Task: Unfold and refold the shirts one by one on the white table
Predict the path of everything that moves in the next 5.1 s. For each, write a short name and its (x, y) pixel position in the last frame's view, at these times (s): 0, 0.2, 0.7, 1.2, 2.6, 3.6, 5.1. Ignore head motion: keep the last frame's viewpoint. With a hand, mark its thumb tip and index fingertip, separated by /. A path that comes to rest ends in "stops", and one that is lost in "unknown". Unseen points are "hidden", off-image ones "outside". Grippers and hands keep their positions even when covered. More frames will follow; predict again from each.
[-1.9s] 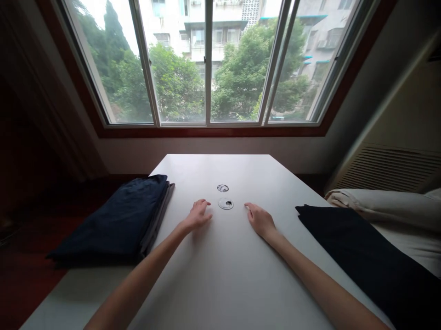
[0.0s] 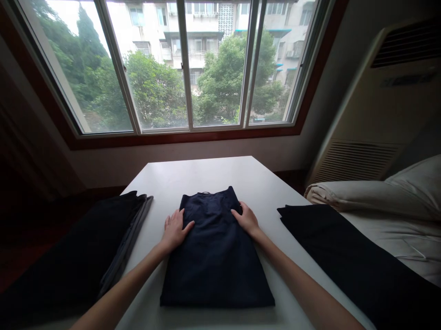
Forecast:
navy button-up shirt: (214, 247) (213, 226) (212, 204) (213, 206) (216, 294) (214, 237) (213, 238)
left hand: (191, 222)/(184, 211) (193, 207)/(187, 199) (191, 192)/(191, 185) (186, 198)/(184, 196) outside (206, 200)/(207, 193) (161, 201)/(166, 199)
right hand: (232, 209)/(234, 203) (233, 196)/(232, 191) (230, 181)/(228, 180) (239, 191)/(237, 194) outside (211, 199)/(217, 191) (262, 193)/(263, 196)

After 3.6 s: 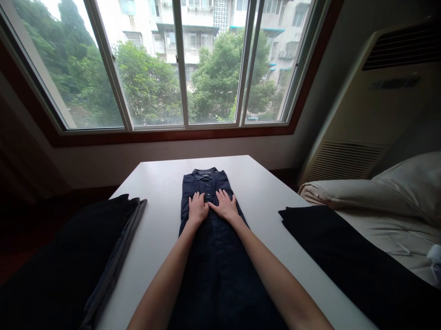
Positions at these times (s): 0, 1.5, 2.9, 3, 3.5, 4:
navy button-up shirt: (214, 243) (213, 245) (218, 267) (218, 267) (219, 278) (217, 276)
left hand: (204, 203)/(205, 195) (156, 205)/(161, 202) (182, 312)/(197, 300) (177, 326)/(199, 316) outside outside
right hand: (210, 202)/(216, 192) (263, 195)/(264, 197) (251, 290)/(241, 277) (259, 324)/(238, 307) outside outside

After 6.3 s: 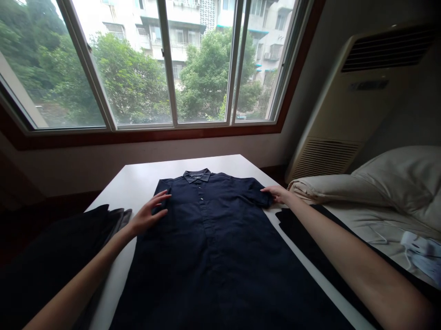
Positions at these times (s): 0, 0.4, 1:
left hand: (166, 208)/(168, 195) (173, 225)/(174, 215) (172, 225)/(174, 214)
right hand: (262, 192)/(264, 190) (265, 184)/(265, 180) (234, 204)/(233, 195)

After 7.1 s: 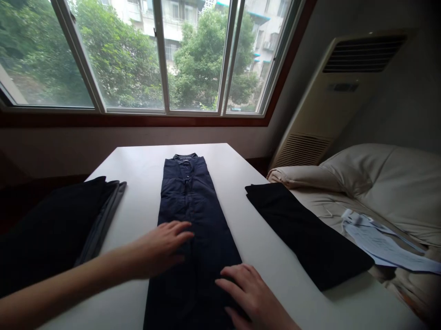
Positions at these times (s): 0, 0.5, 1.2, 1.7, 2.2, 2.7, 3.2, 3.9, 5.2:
navy button-up shirt: (192, 229) (192, 237) (193, 232) (193, 256) (195, 301) (193, 234) (192, 238) (233, 265) (358, 228)
left hand: (178, 254)/(195, 235) outside/(177, 322) outside/(180, 318) unknown
right hand: (234, 300)/(218, 286) (259, 308)/(232, 299) (236, 302)/(217, 302) unknown

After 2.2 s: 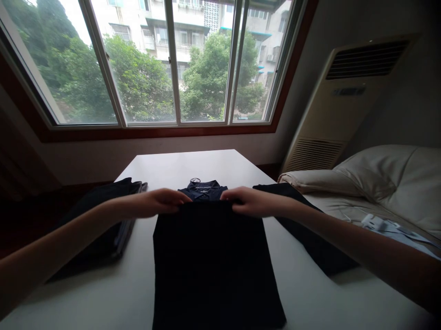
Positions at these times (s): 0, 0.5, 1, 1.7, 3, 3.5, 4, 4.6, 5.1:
navy button-up shirt: (214, 257) (207, 223) (207, 225) (243, 246) (346, 207) (263, 188) stops
black collared shirt: (83, 225) (83, 225) (83, 225) (83, 225) (83, 225) (83, 225) (83, 225) (84, 231) (98, 235)
left hand: (186, 202)/(191, 197) (198, 189)/(199, 180) (192, 219)/(193, 209) (236, 206)/(235, 200) (297, 164)/(298, 157) (280, 206)/(280, 198) (190, 228)/(194, 216) (115, 232)/(113, 237) (119, 232)/(121, 244)
right hand: (234, 205)/(221, 207) (217, 183)/(216, 172) (245, 249)/(244, 229) (304, 282)/(297, 271) (427, 223)/(430, 220) (313, 256)/(318, 232) (223, 252)/(213, 234) (155, 209)/(155, 201) (151, 202)/(149, 204)

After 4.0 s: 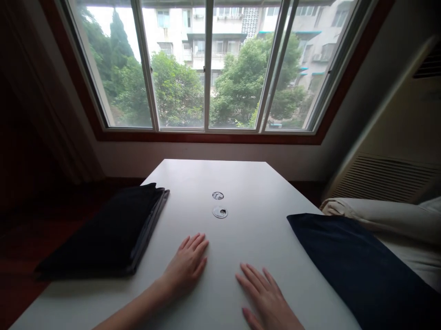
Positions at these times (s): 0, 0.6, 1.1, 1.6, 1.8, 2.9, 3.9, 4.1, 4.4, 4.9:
black collared shirt: (107, 231) (104, 228) (114, 237) (151, 268) (161, 263) (230, 217) (230, 211) (229, 232) (227, 277) (231, 271)
left hand: (206, 258)/(212, 243) (130, 246)/(128, 249) (131, 252)/(132, 265) unknown
right hand: (245, 306)/(233, 275) (172, 224)/(173, 214) (168, 217)/(167, 219) (175, 221)/(176, 210) (185, 215)/(186, 208) (250, 188)/(246, 187) (261, 215)/(263, 218) (267, 265)/(273, 270) outside outside

